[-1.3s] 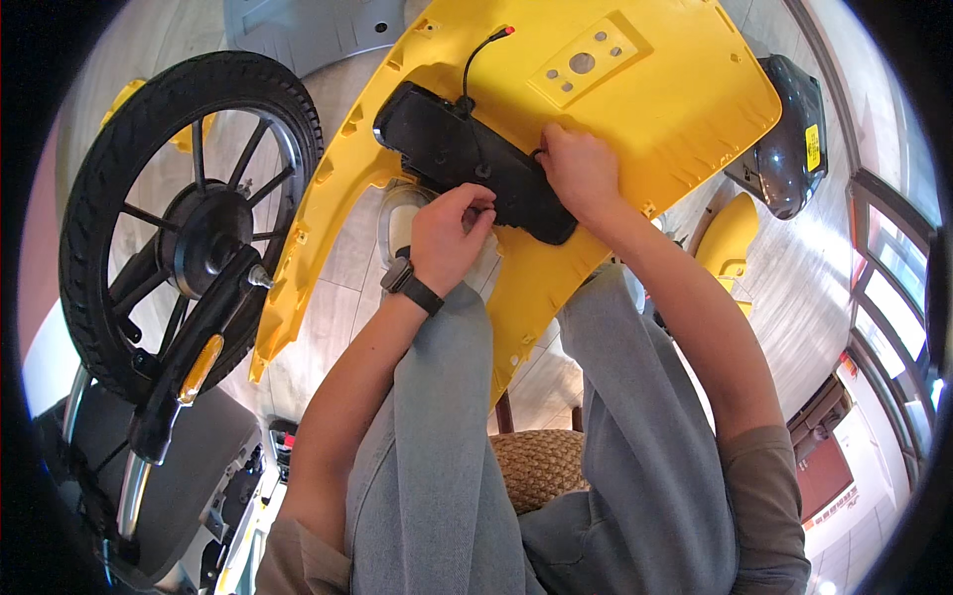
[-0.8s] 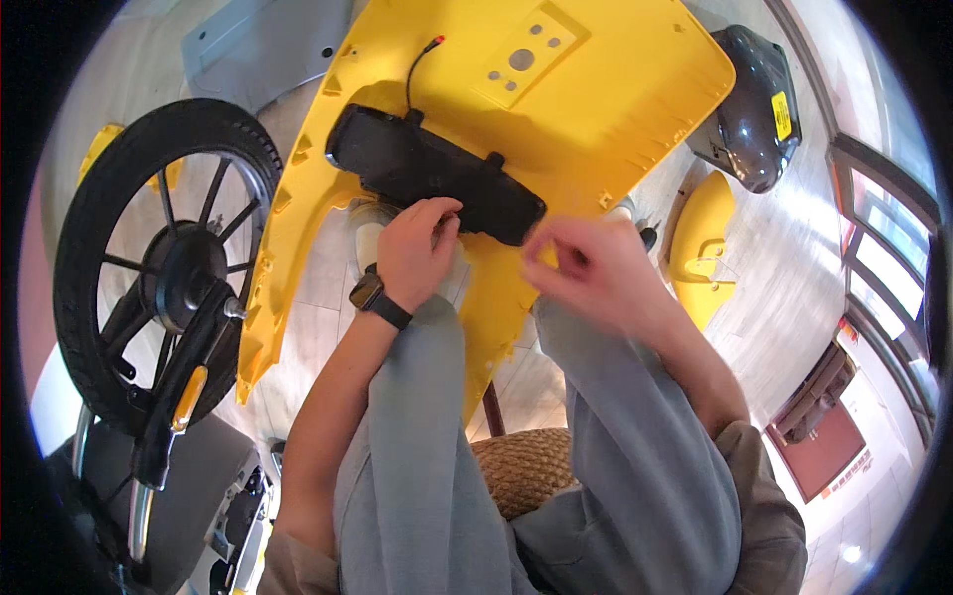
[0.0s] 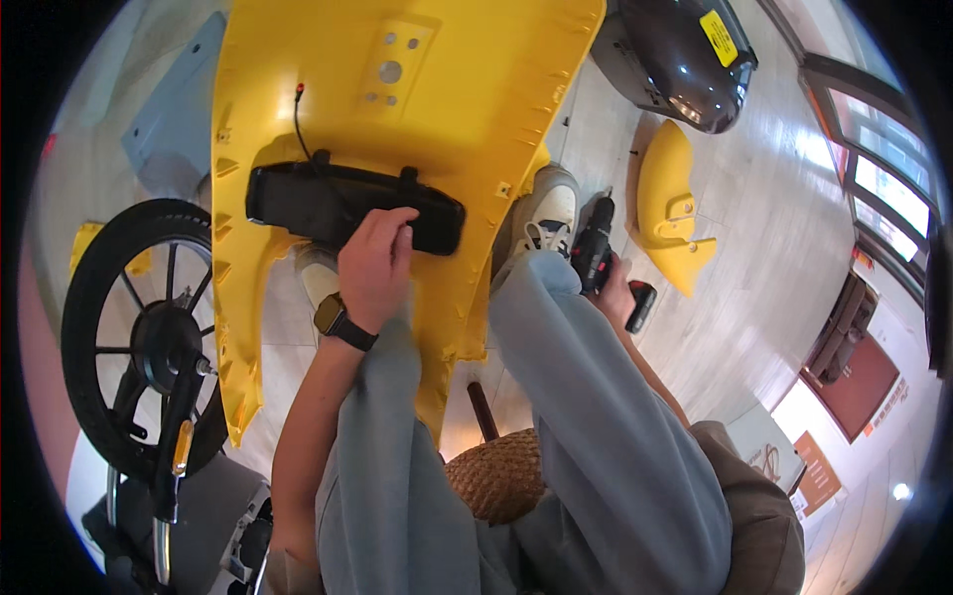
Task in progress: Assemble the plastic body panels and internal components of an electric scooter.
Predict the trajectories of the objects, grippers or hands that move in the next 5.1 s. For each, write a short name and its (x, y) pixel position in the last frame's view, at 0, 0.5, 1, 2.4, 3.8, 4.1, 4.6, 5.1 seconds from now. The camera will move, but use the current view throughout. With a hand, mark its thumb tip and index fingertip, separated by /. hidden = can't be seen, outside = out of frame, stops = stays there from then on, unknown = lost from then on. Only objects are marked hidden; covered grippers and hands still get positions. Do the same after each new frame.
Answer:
black cordless drill: (602, 268) (684, 298) (501, 159) (493, 144) stops
left hand: (404, 228)/(409, 213) (410, 257)/(424, 227) (409, 276)/(426, 231) (415, 277)/(431, 229) stops
right hand: (592, 288)/(613, 254) (679, 288)/(675, 226) (486, 173)/(496, 173) (471, 153)/(475, 147) (464, 153)/(472, 149) (466, 151)/(471, 146) (461, 149)/(469, 145) (473, 149)/(464, 145)

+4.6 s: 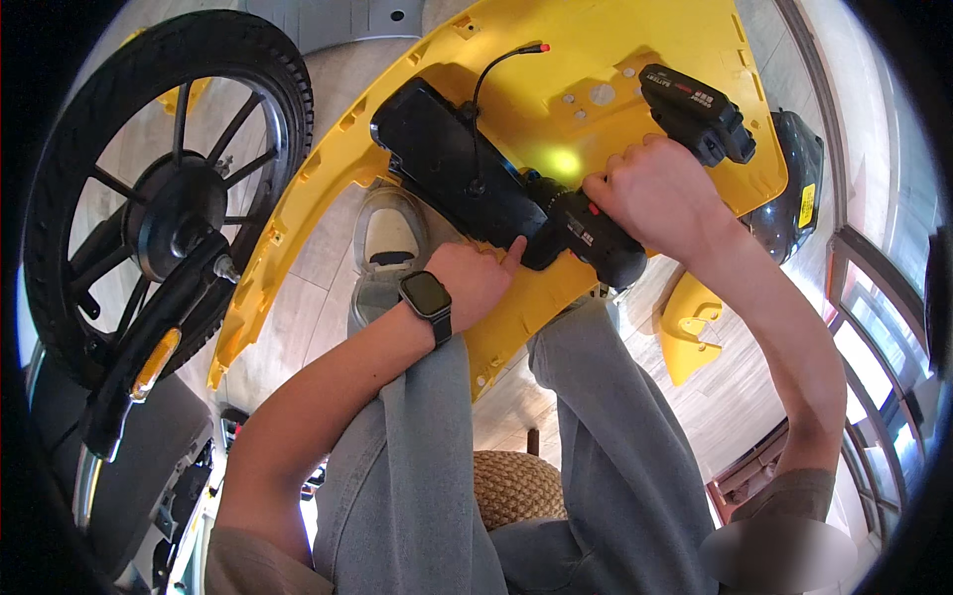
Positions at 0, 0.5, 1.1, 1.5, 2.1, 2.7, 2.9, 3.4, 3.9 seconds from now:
black cordless drill: (628, 196) (633, 200) (653, 305) (629, 326) (608, 332) (607, 327) (608, 327) (609, 321) (639, 303)
small metal screw: hidden hidden hidden hidden (482, 182) (479, 183) (481, 183) (497, 177) (540, 146)
left hand: (491, 275)/(521, 235) (490, 275)/(519, 234) (495, 225)/(511, 224) (444, 154)/(467, 157) (462, 175)/(489, 156) (456, 174)/(482, 159) (456, 174)/(484, 165) (460, 165)/(493, 161) (474, 111)/(469, 87)
right hand: (615, 196)/(621, 197) (623, 202)/(618, 195) (666, 302)/(661, 261) (637, 329)/(632, 291) (620, 334)/(614, 294) (618, 327)/(611, 290) (619, 327)/(613, 289) (618, 324)/(614, 283) (646, 308)/(647, 268)

